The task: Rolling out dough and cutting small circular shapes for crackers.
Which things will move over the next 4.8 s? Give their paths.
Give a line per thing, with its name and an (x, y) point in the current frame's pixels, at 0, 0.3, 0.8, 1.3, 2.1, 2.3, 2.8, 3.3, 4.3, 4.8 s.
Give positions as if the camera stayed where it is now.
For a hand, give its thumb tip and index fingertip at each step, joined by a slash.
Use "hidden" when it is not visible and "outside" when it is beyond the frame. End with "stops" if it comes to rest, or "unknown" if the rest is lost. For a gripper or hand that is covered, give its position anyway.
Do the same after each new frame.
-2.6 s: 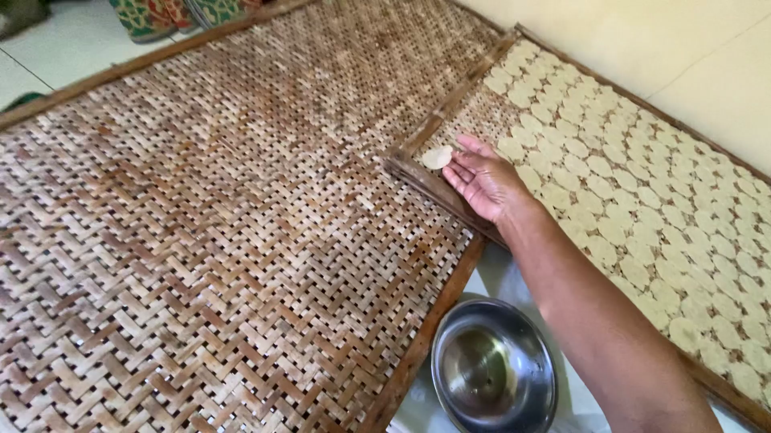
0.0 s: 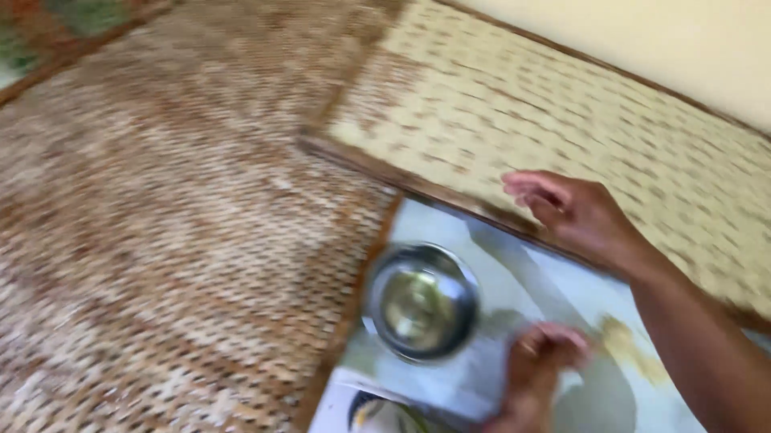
plastic-wrapped wooden rolling pin: hidden hidden outside outside outside outside outside outside (674, 414) (632, 385)
lump of yellow dough: (626, 346) (626, 346) (597, 352) (598, 356) (611, 358) (600, 347) (590, 341) (590, 356) (653, 423) (653, 423)
left hand: (573, 348)/(570, 343) (551, 337)/(552, 343) (541, 342)/(555, 322) (547, 361)/(555, 327) (584, 347)/(594, 311) (565, 332)/(585, 313) (560, 316)/(571, 303) (581, 350)/(590, 330) (634, 337)/(653, 297) (586, 328)/(589, 278)
right hand: (528, 201)/(510, 180) (694, 351)/(680, 323) (623, 378)/(619, 362) (615, 358)/(611, 333) (625, 348)/(618, 329) (619, 351)/(622, 326) outside/(656, 410) outside outside/(653, 367) (619, 359)/(603, 331)

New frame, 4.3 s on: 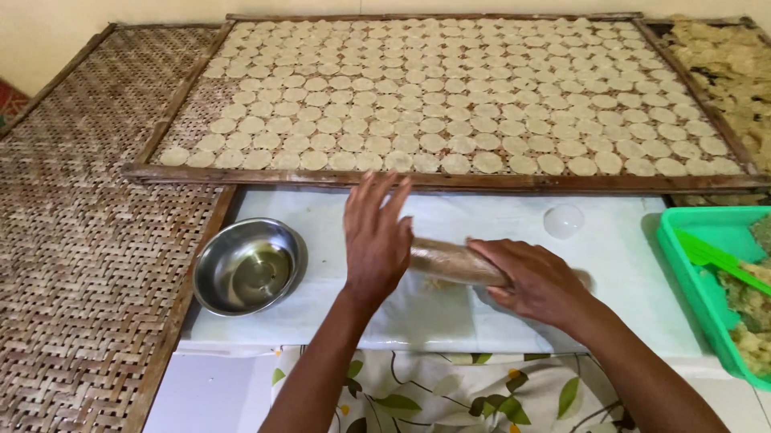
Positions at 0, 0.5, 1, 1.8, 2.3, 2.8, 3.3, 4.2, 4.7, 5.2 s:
plastic-wrapped wooden rolling pin: (470, 266) (449, 258) (458, 307) (442, 254) (442, 258) (454, 286) (454, 309) (455, 306) (455, 265) (450, 269)
left hand: (410, 219)/(403, 182) (419, 230)/(405, 190) (433, 310)/(415, 265) (403, 224)/(396, 181) (410, 248)/(397, 212) (427, 312)/(412, 263) (434, 320)/(416, 264) (428, 311)/(404, 272) (429, 224)/(415, 183) (423, 242)/(408, 201)
right hand: (487, 296)/(467, 237) (457, 244)/(454, 227) (467, 321)/(476, 268) (456, 232)/(456, 223) (464, 241)/(456, 221) (474, 305)/(472, 255) (473, 322)/(471, 280) (479, 317)/(483, 274) (477, 225)/(476, 199) (465, 240)/(460, 212)

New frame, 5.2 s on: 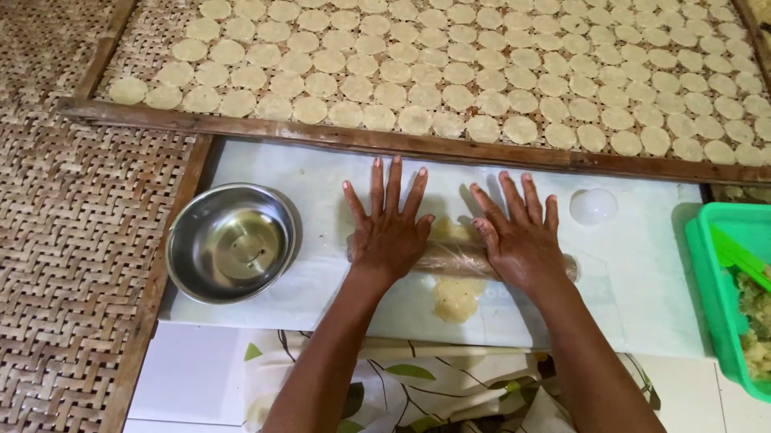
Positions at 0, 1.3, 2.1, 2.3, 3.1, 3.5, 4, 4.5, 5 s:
plastic-wrapped wooden rolling pin: (461, 259) (457, 290) (459, 244) (464, 246) (455, 273) (457, 282) (459, 292) (457, 276) (454, 286)
lump of yellow dough: (457, 289) (457, 289) (459, 322) (459, 328) (466, 292) stops
left hand: (431, 219)/(420, 169) (411, 308)/(405, 264) (398, 291)/(383, 242) (400, 291)/(385, 243) (402, 311)/(395, 258) (431, 289)/(417, 236) (421, 283)/(398, 242) (421, 236)/(407, 192) (410, 267)/(392, 229)
right hand: (479, 222)/(476, 188) (495, 345)/(508, 293) (473, 337)/(467, 316) (462, 342)/(458, 325) (512, 313)/(496, 292) (499, 256)/(490, 232) (503, 278)/(495, 242) (494, 240)/(487, 210) (493, 266)/(484, 234)

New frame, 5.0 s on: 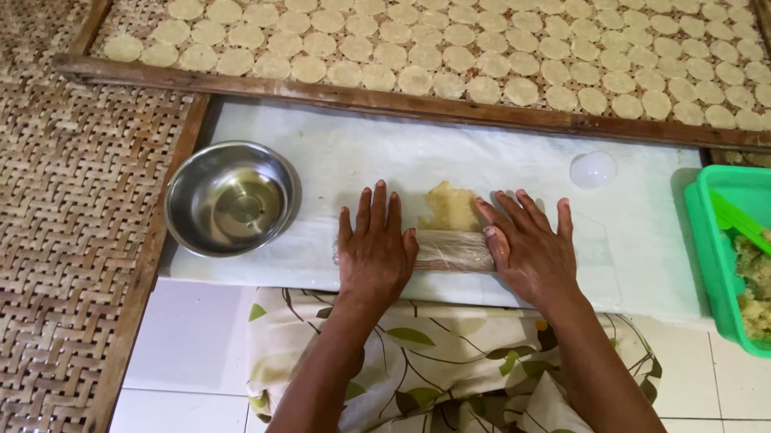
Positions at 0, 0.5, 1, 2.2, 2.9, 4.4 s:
plastic-wrapped wooden rolling pin: (452, 250) (452, 273) (441, 245) (463, 239) (448, 233) (454, 276)
left hand: (409, 231)/(391, 195) (410, 260)/(392, 214) (402, 225)/(383, 187) (435, 210)/(425, 164) (417, 205)/(405, 172) (425, 270)/(404, 210)
right hand: (490, 229)/(481, 200) (490, 260)/(491, 224) (468, 199)/(457, 169) (509, 213)/(509, 183) (493, 214)/(484, 187) (479, 283)/(484, 229)

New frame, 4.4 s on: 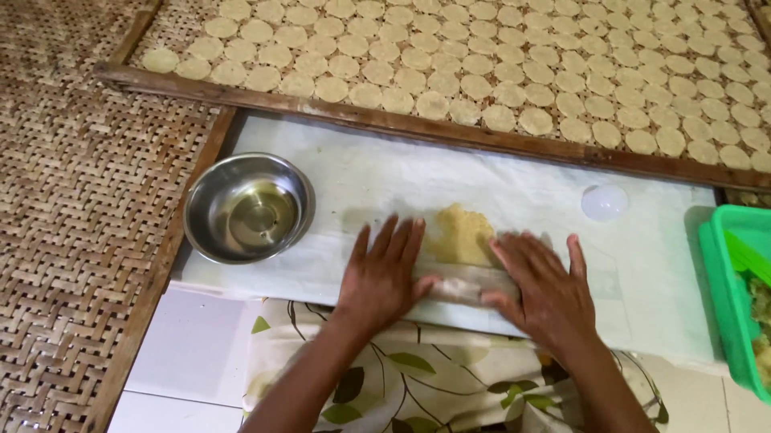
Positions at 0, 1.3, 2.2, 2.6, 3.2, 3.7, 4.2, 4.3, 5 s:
plastic-wrapped wooden rolling pin: (464, 286) (457, 256) (449, 282) (455, 270) (453, 282) (452, 258) (448, 269) (448, 273) (451, 302)
left hand: (435, 278)/(417, 218) (412, 212)/(409, 170) (404, 262)/(394, 221) (410, 252)/(405, 229) (406, 242)/(401, 205) (408, 213)/(404, 173) (402, 239)/(395, 201) (401, 244)/(393, 208) (406, 280)/(395, 238)
right hand: (489, 294)/(496, 241) (498, 209)/(492, 186) (483, 290)/(490, 247) (489, 310)/(485, 254) (486, 283)/(485, 239) (485, 239)/(477, 209) (481, 261)/(474, 228) (482, 266)/(476, 232) (483, 308)/(490, 265)

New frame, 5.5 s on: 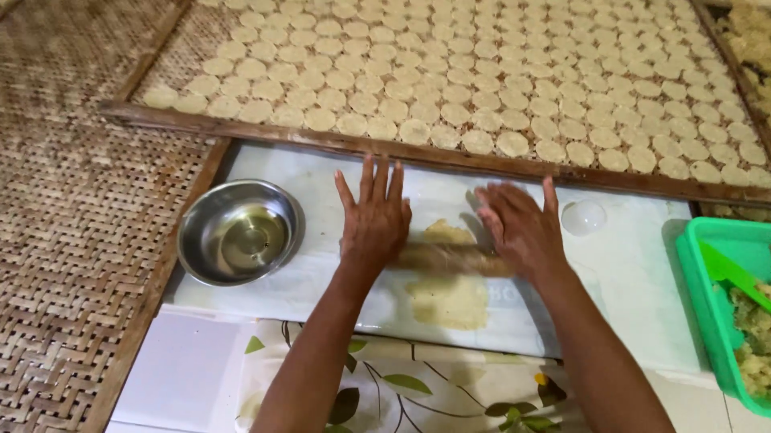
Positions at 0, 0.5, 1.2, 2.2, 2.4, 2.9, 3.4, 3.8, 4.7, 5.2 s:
plastic-wrapped wooden rolling pin: (451, 259) (448, 255) (445, 269) (434, 291) (434, 308) (439, 274) (440, 236) (438, 251) (437, 286) (451, 329)
left hand: (405, 201)/(396, 165) (409, 206)/(407, 160) (409, 230)/(407, 187) (392, 271)/(379, 232) (393, 295)/(374, 251) (405, 243)/(390, 201) (411, 184)/(405, 139) (410, 216)/(404, 169) (404, 305)/(397, 251) (429, 346)/(407, 284)
right hand: (483, 209)/(479, 188) (472, 212)/(466, 182) (473, 243)/(463, 221) (457, 300)/(463, 253) (456, 327)/(466, 278) (458, 264)/(463, 224) (463, 192)/(458, 161) (459, 223)/(452, 192) (467, 309)/(451, 261) (474, 342)/(474, 294)

